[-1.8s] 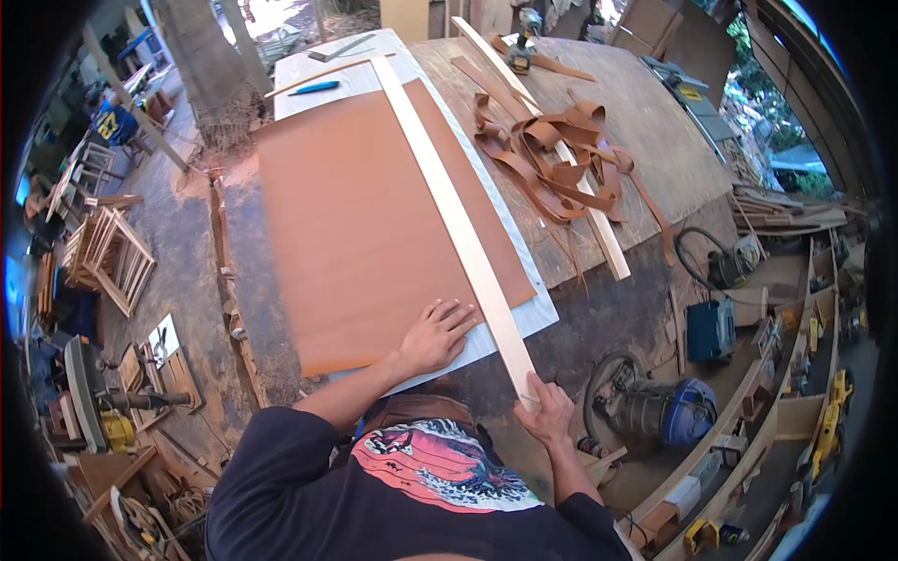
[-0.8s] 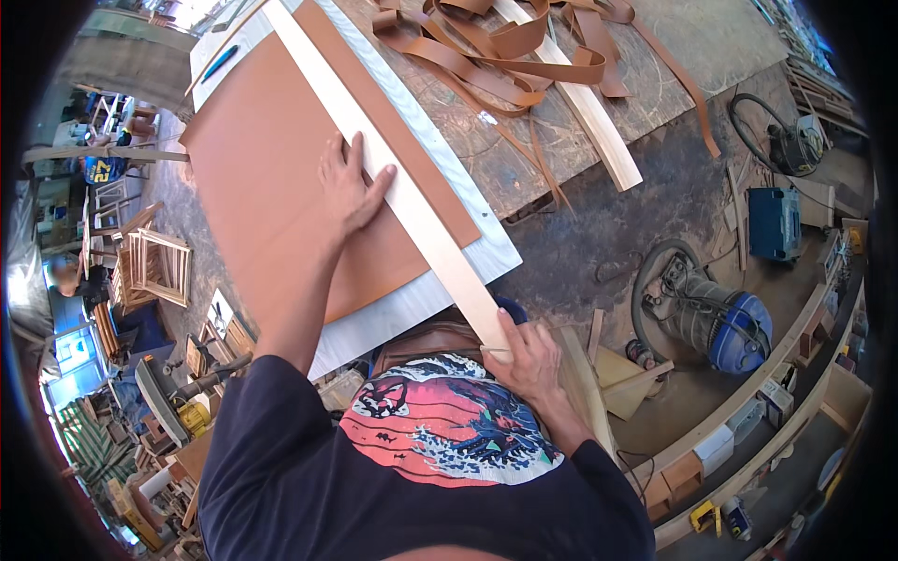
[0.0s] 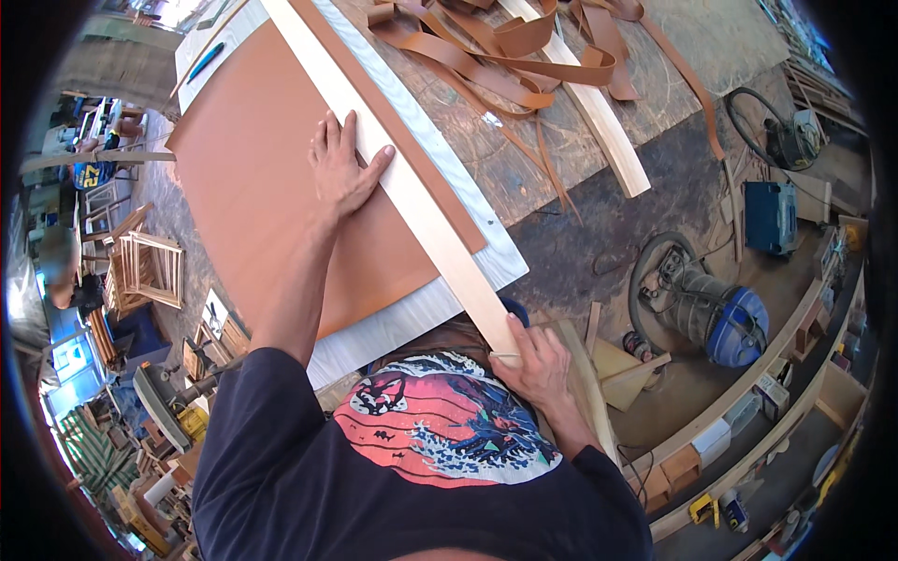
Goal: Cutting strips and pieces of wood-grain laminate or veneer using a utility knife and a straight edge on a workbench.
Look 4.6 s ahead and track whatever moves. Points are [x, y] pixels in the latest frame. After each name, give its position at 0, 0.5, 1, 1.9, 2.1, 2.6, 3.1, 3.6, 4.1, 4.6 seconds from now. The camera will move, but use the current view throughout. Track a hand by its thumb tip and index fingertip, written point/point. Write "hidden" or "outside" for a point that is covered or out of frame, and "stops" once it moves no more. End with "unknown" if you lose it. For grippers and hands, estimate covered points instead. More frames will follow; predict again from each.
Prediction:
long pale wooden straight edge: [396, 177] [399, 166] [399, 172] [364, 114] [357, 88] [286, 10] [363, 118] [355, 126] [340, 104] [334, 99]
blue utility knife: [205, 60] [205, 60] [205, 60] [205, 60] [205, 60] [200, 51] outside [428, 10] stops
thin wooden pencil: [505, 355] [531, 424] outside hidden hidden hidden hidden hidden hidden hidden
left hand: [388, 151]/[348, 115] [397, 150]/[356, 116] [391, 149]/[352, 114] [402, 162]/[371, 127] [405, 162]/[378, 127] [409, 173]/[400, 142] [400, 164]/[364, 122] [345, 107]/[313, 90] [326, 51]/[283, 48] [321, 51]/[277, 49]
right hand: [499, 360]/[512, 315] outside/[724, 552] unknown

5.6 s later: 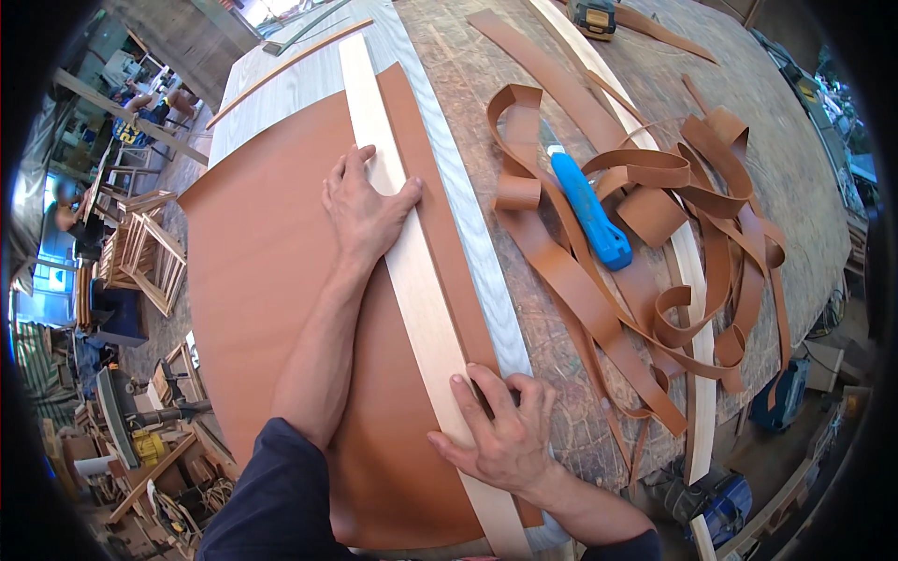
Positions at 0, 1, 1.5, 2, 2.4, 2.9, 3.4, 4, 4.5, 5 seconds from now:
long pale wooden straight edge: [418, 288] [417, 288] [417, 289] [415, 289] [416, 289] [414, 296] [432, 362] [453, 427] [447, 431] [458, 439]

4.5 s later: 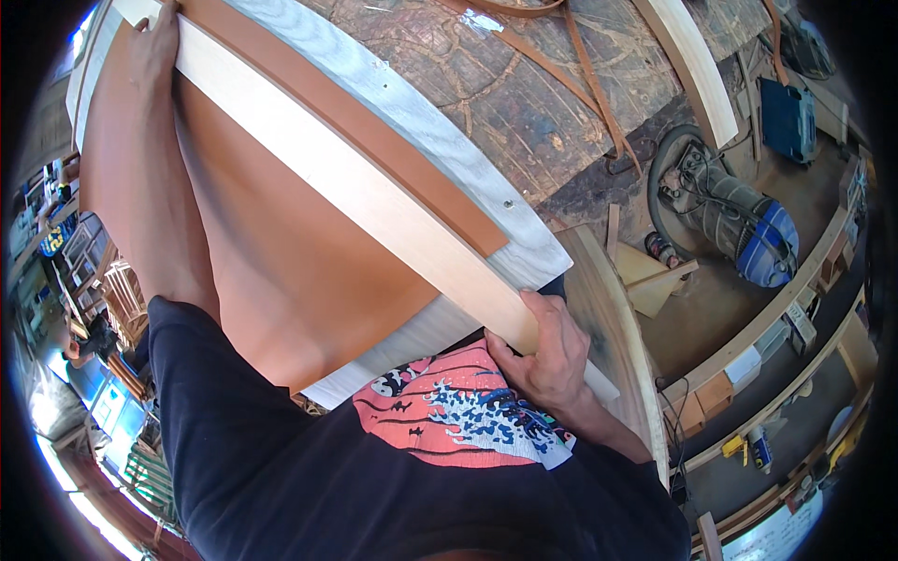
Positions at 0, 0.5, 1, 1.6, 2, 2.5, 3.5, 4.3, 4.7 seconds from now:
long pale wooden straight edge: [334, 174] [338, 172] [345, 164] [272, 113] [270, 107] [302, 128] [300, 130] [312, 105] [289, 97]
left hand: [194, 1]/[162, 19] outside/[191, 16] outside/[227, 14] [185, 7]/[153, 29] [185, 6]/[147, 31] outside/[172, 14] [210, 75]/[175, 33] [251, 104]/[189, 36] [252, 113]/[187, 47]
right hand: [499, 329]/[525, 293] [497, 329]/[525, 289] [499, 327]/[527, 287] [501, 334]/[529, 292] [501, 334]/[531, 291] [502, 337]/[526, 300] [490, 327]/[510, 272] outside outside

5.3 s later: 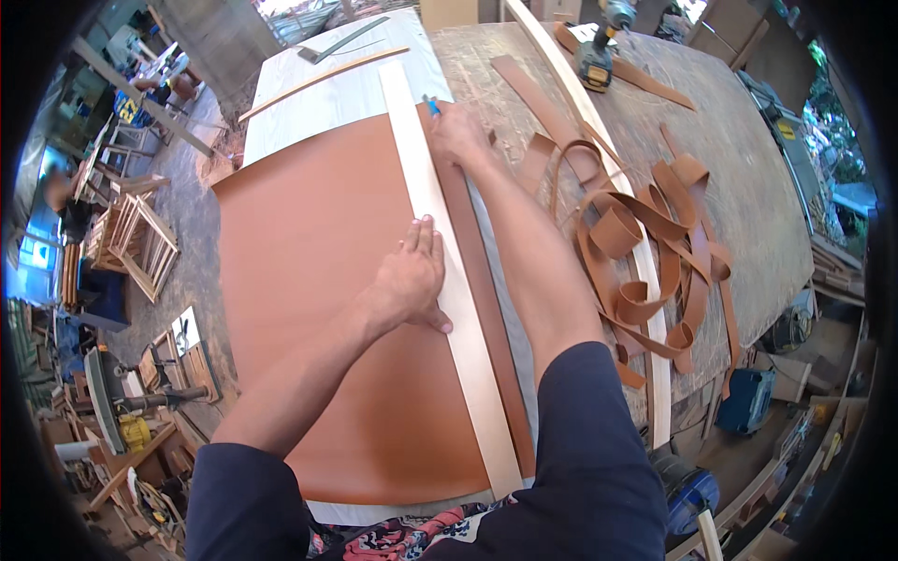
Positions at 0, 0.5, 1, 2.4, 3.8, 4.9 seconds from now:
long pale wooden straight edge: [457, 302] [461, 296] [465, 291] hidden [464, 343] [455, 349]
blue utility knife: [436, 112] [430, 108] [433, 111] [470, 222] [506, 363] [514, 416]
right hand: [435, 112]/[437, 108] [430, 114]/[435, 116] [437, 120]/[436, 128] [471, 228]/[480, 243] [514, 384]/[509, 363] [518, 445]/[517, 416]

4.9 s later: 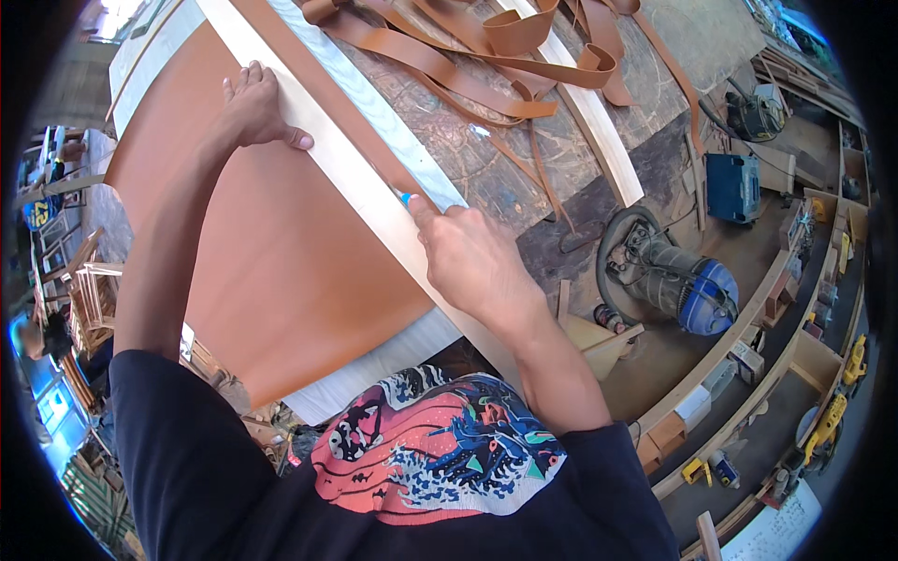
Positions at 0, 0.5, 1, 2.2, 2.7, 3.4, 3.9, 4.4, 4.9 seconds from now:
blue utility knife: [411, 203] [426, 223] [457, 259] [499, 318] [487, 295] [480, 297] [475, 282] [489, 307] [484, 292]
left hand: [301, 150]/[261, 71] [298, 149]/[272, 73] [299, 142]/[274, 75] stops
right hand: [433, 237]/[422, 204] [450, 261]/[440, 222] [481, 294]/[463, 256] [514, 350]/[501, 308] [495, 330]/[491, 293] [492, 332]/[487, 298] [496, 323]/[481, 283] [503, 336]/[491, 301] [499, 330]/[493, 293]

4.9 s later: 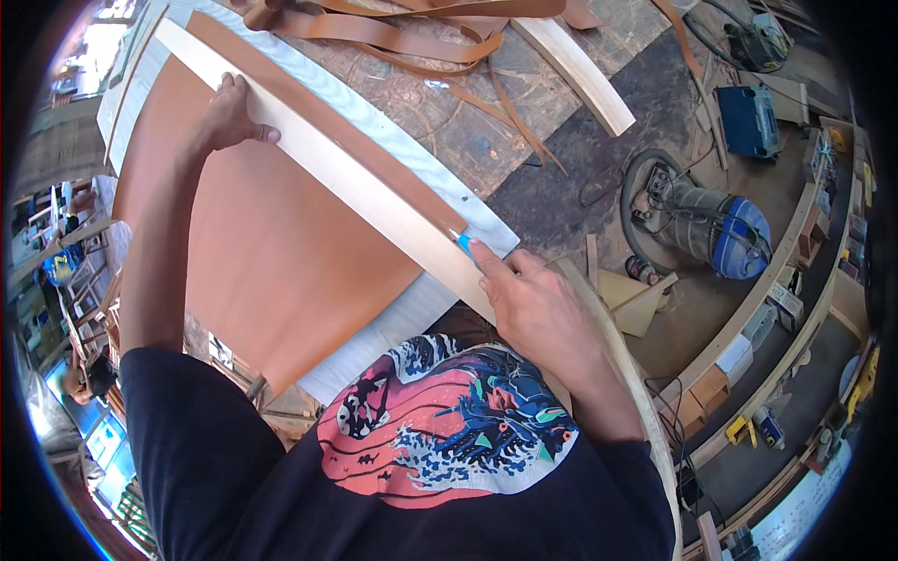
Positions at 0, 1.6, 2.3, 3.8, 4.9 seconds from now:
long pale wooden straight edge: [333, 167] [287, 112] [298, 121] [334, 151] [355, 165]
blue utility knife: [470, 248] [199, 23] [210, 37] [296, 106] [418, 203]
left hand: [275, 137]/[241, 84] [298, 145]/[252, 81] [299, 145]/[251, 81] [292, 142]/[244, 77] [285, 136]/[239, 75]
right hand: [492, 288]/[480, 248] [202, 26]/[210, 26] [216, 34]/[227, 39] [329, 111]/[331, 115] [457, 233]/[436, 202]

